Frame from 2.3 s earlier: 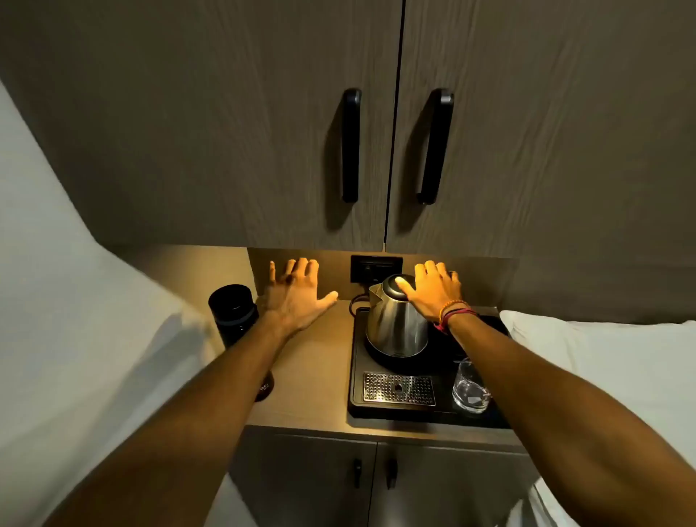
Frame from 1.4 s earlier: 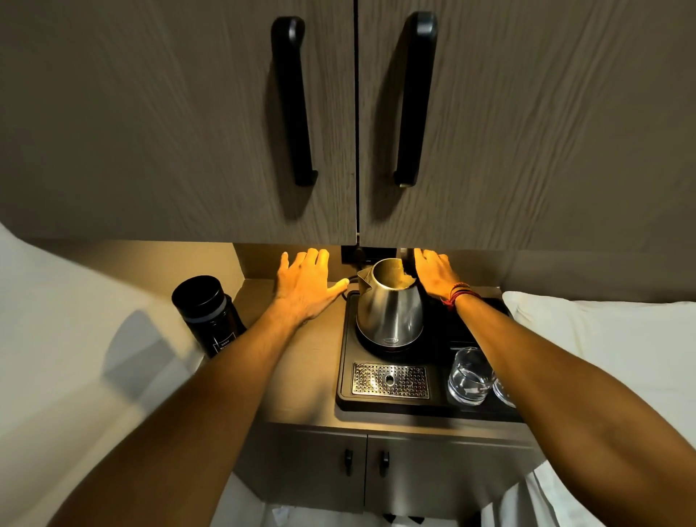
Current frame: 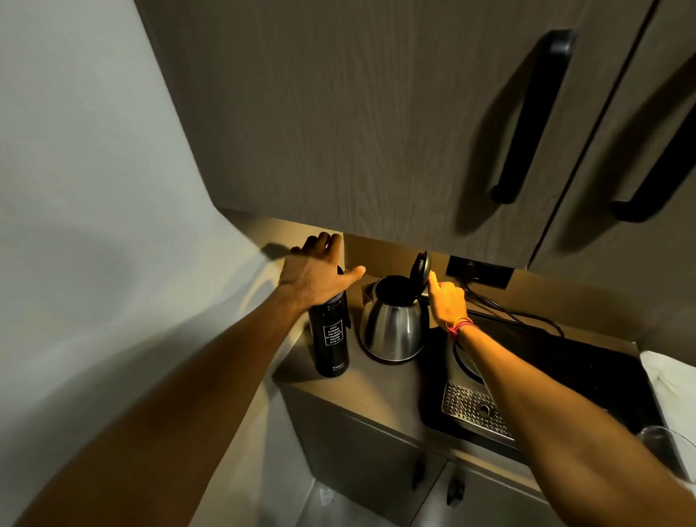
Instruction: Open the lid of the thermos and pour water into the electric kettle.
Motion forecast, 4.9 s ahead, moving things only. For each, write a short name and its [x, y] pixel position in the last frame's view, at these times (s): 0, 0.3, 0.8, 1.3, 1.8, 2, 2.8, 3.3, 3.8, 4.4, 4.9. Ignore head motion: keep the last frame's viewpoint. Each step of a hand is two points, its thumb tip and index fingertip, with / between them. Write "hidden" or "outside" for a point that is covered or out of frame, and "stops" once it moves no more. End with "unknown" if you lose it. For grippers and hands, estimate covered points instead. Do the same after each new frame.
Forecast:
black thermos bottle: [329, 328] [329, 328] [329, 328] [329, 328] [329, 328] [329, 328] [329, 328] [327, 326] [332, 326] [337, 329] [346, 326]
round black thermos lid: hidden [325, 267] [328, 276] [326, 275] [292, 269] [288, 288] [295, 356] stops
left hand: [359, 272]/[334, 242] [352, 288]/[341, 257] [341, 291]/[330, 264] [342, 295]/[333, 261] [309, 278]/[286, 256] [302, 295]/[282, 276] [314, 370]/[299, 335] [350, 330]/[326, 301] [343, 345]/[327, 304] [356, 341]/[336, 305] [369, 325]/[348, 299]
right hand: [429, 274]/[436, 290] [425, 278]/[429, 286] [416, 279]/[420, 256] [415, 291]/[420, 262] [415, 301]/[416, 268] [418, 302]/[418, 268] [424, 308]/[419, 266] [430, 311]/[436, 283] [416, 292]/[428, 263] [415, 299]/[417, 267] [415, 300]/[417, 272]

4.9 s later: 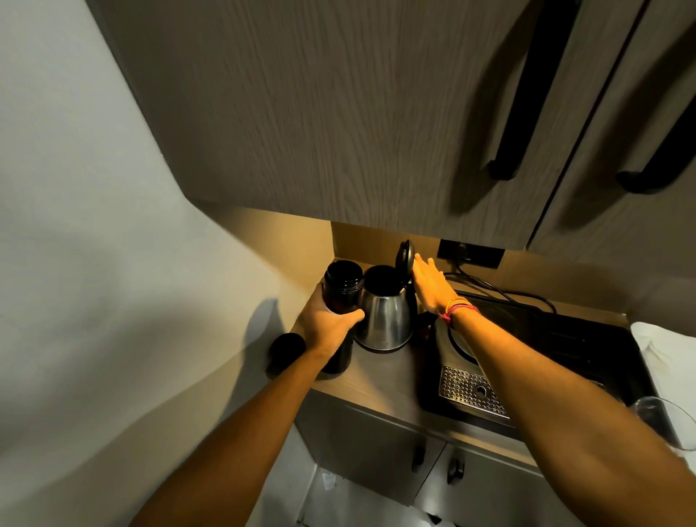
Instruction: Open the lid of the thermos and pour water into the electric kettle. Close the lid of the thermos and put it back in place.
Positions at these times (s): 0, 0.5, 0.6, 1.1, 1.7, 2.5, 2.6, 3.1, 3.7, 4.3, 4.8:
black thermos bottle: [339, 317] [339, 312] [340, 315] [331, 307] [321, 300] [323, 297] [327, 298] [317, 281] [321, 300] stops
round black thermos lid: [286, 354] [286, 354] [286, 354] [286, 354] [286, 354] [286, 354] [286, 354] [286, 354] [286, 354] [286, 344] [281, 287]
left hand: [363, 315]/[340, 290] [366, 314]/[342, 294] [365, 317]/[340, 295] [360, 313]/[332, 281] [349, 313]/[327, 279] [353, 309]/[331, 276] [357, 307]/[332, 276] [338, 276]/[312, 260] [344, 300]/[317, 279] [297, 356]/[296, 343] [289, 295]/[288, 261]
right hand: [409, 286]/[410, 257] [417, 288]/[416, 264] [412, 284]/[411, 261] [413, 285]/[411, 263] [409, 285]/[410, 259] [410, 284]/[410, 259] [410, 284]/[411, 259] [413, 287]/[411, 263] [410, 289]/[410, 258] [379, 272]/[397, 268] [360, 275]/[371, 254]

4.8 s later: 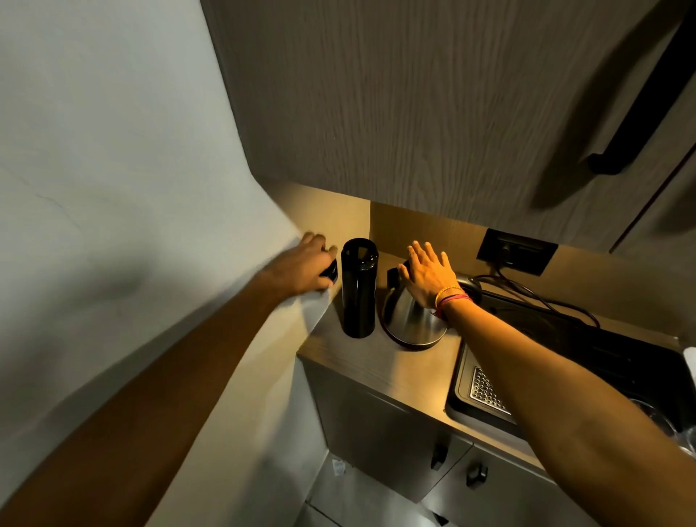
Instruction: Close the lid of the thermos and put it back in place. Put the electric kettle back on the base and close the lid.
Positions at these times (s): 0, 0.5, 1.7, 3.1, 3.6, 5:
stainless steel electric kettle: [413, 306] [415, 308] [418, 309] [542, 320] [546, 323] [557, 327]
round black thermos lid: [325, 269] [358, 237] stops
left hand: [331, 278]/[332, 246] [373, 249]/[369, 213] [427, 308]/[422, 251] [564, 332]/[545, 278] [567, 330]/[549, 257] [552, 327]/[556, 270]
right hand: [401, 266]/[412, 247] [398, 269]/[411, 249] [452, 301]/[465, 293] [592, 304]/[603, 303] [615, 318]/[637, 288] [608, 334]/[630, 301]

